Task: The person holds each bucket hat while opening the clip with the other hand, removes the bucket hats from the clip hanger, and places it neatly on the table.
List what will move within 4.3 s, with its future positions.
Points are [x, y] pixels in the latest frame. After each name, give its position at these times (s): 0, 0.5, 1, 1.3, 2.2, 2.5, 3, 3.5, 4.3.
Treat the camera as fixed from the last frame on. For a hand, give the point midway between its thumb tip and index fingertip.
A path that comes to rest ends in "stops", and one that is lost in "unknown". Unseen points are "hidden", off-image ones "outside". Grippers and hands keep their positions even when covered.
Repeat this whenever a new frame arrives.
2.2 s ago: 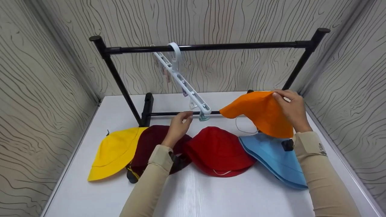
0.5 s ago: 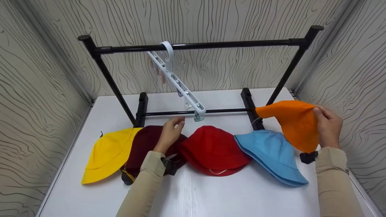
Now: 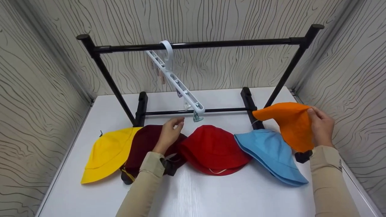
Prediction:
orange bucket hat: [290, 122] [287, 123] [286, 124] [285, 123] [290, 124] [291, 120] [291, 118] [285, 111] [283, 109]
right hand: [313, 112] [306, 113] [307, 119] [307, 120] [296, 133] [292, 132] [280, 122] [270, 123] [269, 122]

